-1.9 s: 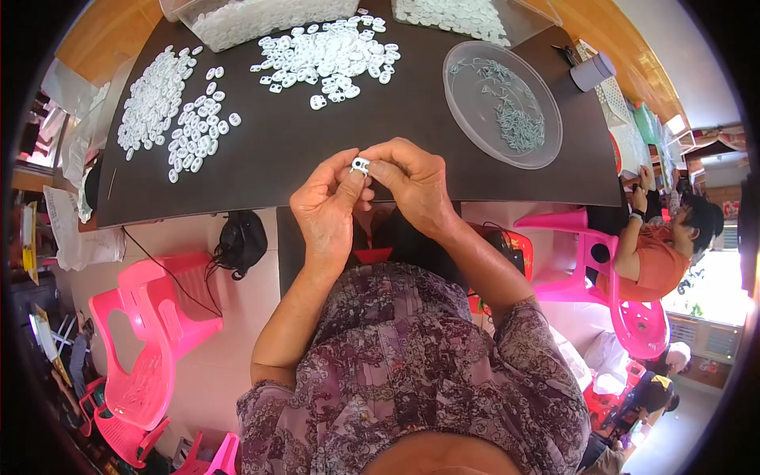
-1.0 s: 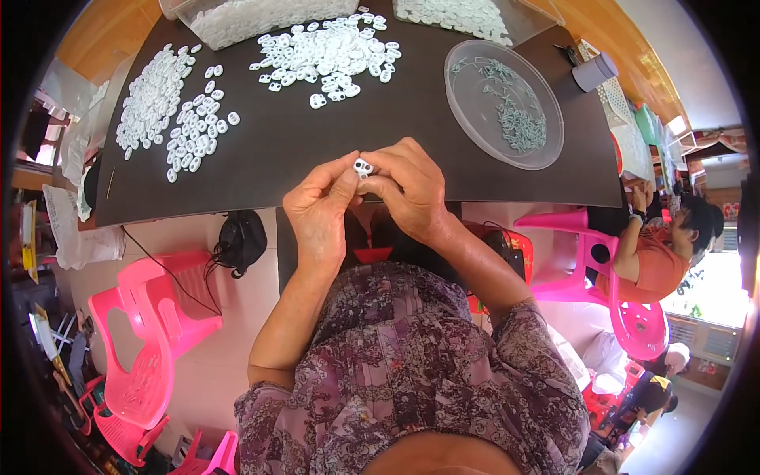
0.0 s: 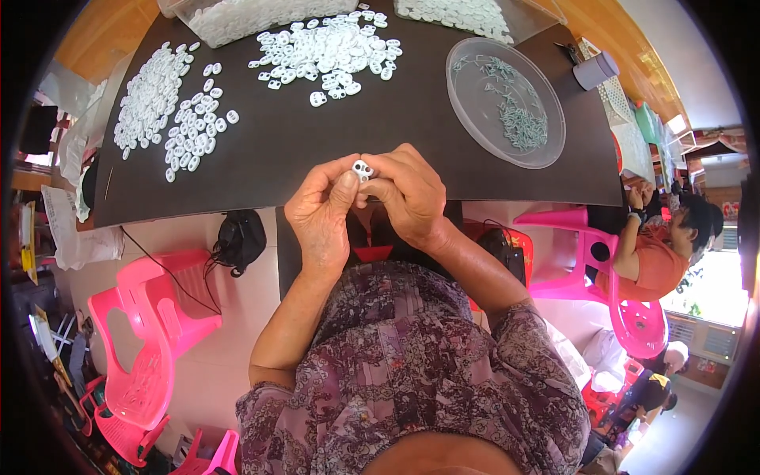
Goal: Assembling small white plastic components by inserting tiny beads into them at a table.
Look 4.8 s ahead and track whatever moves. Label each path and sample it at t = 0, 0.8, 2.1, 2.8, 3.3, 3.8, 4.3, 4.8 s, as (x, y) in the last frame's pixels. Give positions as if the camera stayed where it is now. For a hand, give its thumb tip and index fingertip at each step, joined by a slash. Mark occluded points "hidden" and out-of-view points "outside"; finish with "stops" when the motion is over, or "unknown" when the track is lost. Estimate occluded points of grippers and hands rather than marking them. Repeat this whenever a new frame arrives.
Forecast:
white plastic cord lock: (362, 171) (356, 175) (350, 178) (346, 176) (345, 177) (342, 180) (338, 183) (338, 186)
left hand: (354, 174)/(356, 161) (348, 179)/(350, 162) (345, 185)/(344, 165) (337, 181)/(337, 163) (336, 182)/(337, 166) (332, 187)/(337, 174) (324, 188)/(327, 175) (326, 193)/(329, 181)
right hand: (371, 179)/(369, 157) (365, 182)/(364, 162) (362, 178)/(357, 169) (356, 190)/(352, 167) (354, 184)/(350, 163) (349, 187)/(347, 164) (338, 189)/(343, 167) (338, 192)/(341, 173)

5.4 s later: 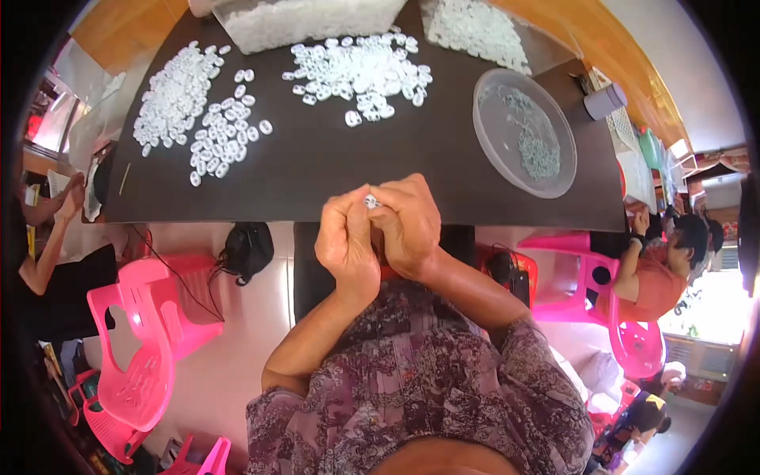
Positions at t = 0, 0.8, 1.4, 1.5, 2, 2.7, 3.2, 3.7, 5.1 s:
white plastic cord lock: (372, 201) outside hidden hidden hidden hidden hidden hidden hidden
small white plastic insert: hidden hidden hidden hidden hidden (359, 143) (367, 153) (381, 165) (387, 195)
pile of white plastic pieces: (361, 71) (364, 71) (376, 76) (377, 75) (365, 84) stops
left hand: (359, 203)/(363, 192) (328, 64)/(305, 52) (359, 94)/(346, 73) (340, 91)/(334, 68) (319, 122)/(331, 86) (334, 157)/(338, 146) (350, 174)/(365, 153) (349, 169)/(360, 153) (384, 193)/(386, 192)
right hand: (376, 203)/(377, 192) outside outside outside (414, 74)/(409, 67) (375, 151)/(373, 147) (398, 169)/(380, 158) (401, 171)/(393, 160) (520, 153)/(521, 145)

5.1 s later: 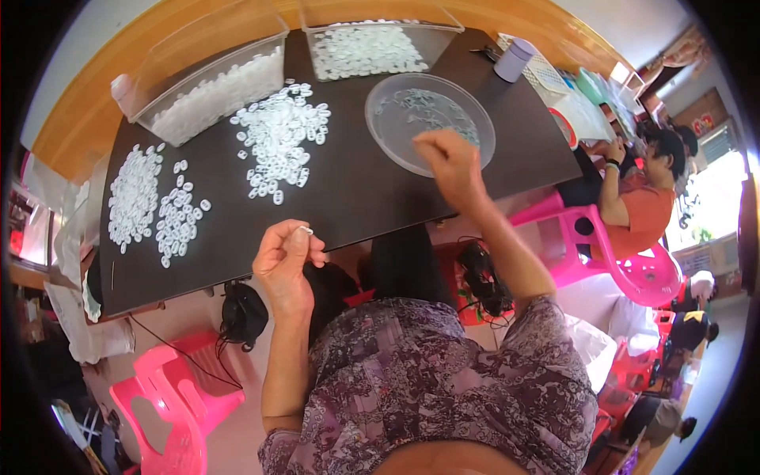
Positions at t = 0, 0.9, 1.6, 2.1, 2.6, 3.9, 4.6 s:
left hand: (302, 228)/(305, 226) (318, 225)/(318, 224) (329, 226)/(332, 223) (324, 232)/(324, 227) (320, 233)/(320, 229) (318, 222)/(321, 221) (306, 229)/(308, 228)
right hand: (423, 146)/(421, 139) (397, 114)/(387, 112) (381, 133)/(376, 123) (399, 120)/(397, 117) (398, 143)/(398, 140) (404, 161)/(399, 155) (320, 238)/(315, 232)

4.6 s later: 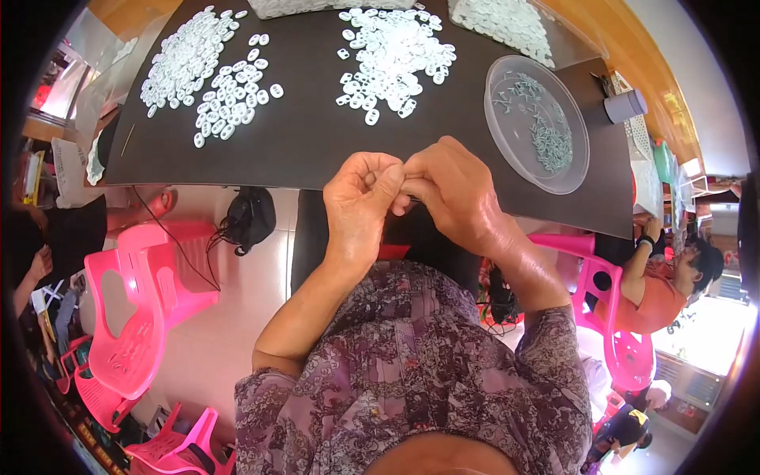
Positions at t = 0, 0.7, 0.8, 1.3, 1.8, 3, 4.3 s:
small white plastic insert: hidden (397, 172) (392, 170) (389, 170) (376, 165) (380, 175) (372, 171)
tiny metal spring: hidden hidden hidden (401, 173) (396, 169) (390, 176) (379, 169)
left hand: (400, 167)/(399, 167) (401, 175)/(395, 172) (397, 174)/(390, 170) (395, 173)/(387, 169) (373, 167)/(377, 154) (378, 173)/(384, 174) (368, 170)/(375, 169)
right hand: (411, 184)/(412, 177) (412, 184)/(411, 175) (409, 184)/(405, 175) (413, 184)/(411, 181) (407, 175)/(406, 172) (398, 180)/(396, 180) (392, 168)/(390, 173)

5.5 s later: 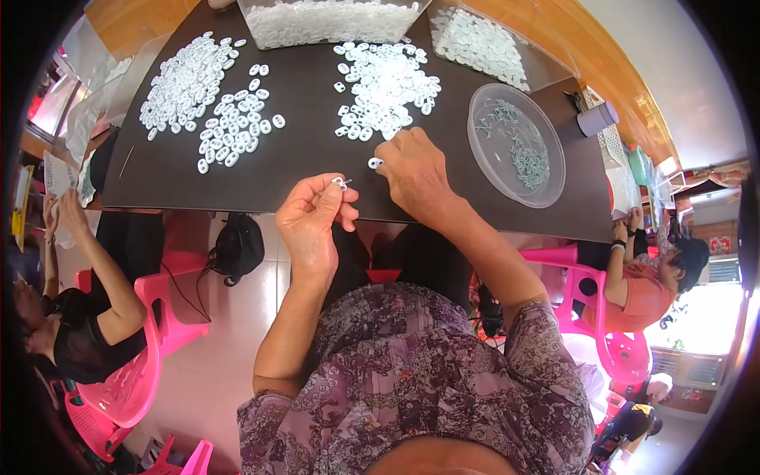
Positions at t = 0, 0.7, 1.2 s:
small white plastic insert: (340, 183) (361, 189) (373, 192)
white oval plastic shell: (375, 163) (387, 175) (390, 180)
tiny metal spring: (348, 180) (369, 185) (379, 188)
left hand: (334, 181)/(339, 177) (359, 188)/(362, 179) (373, 191)/(374, 184)
right hand: (384, 163)/(383, 157) (394, 180)/(388, 166) (394, 184)/(388, 172)

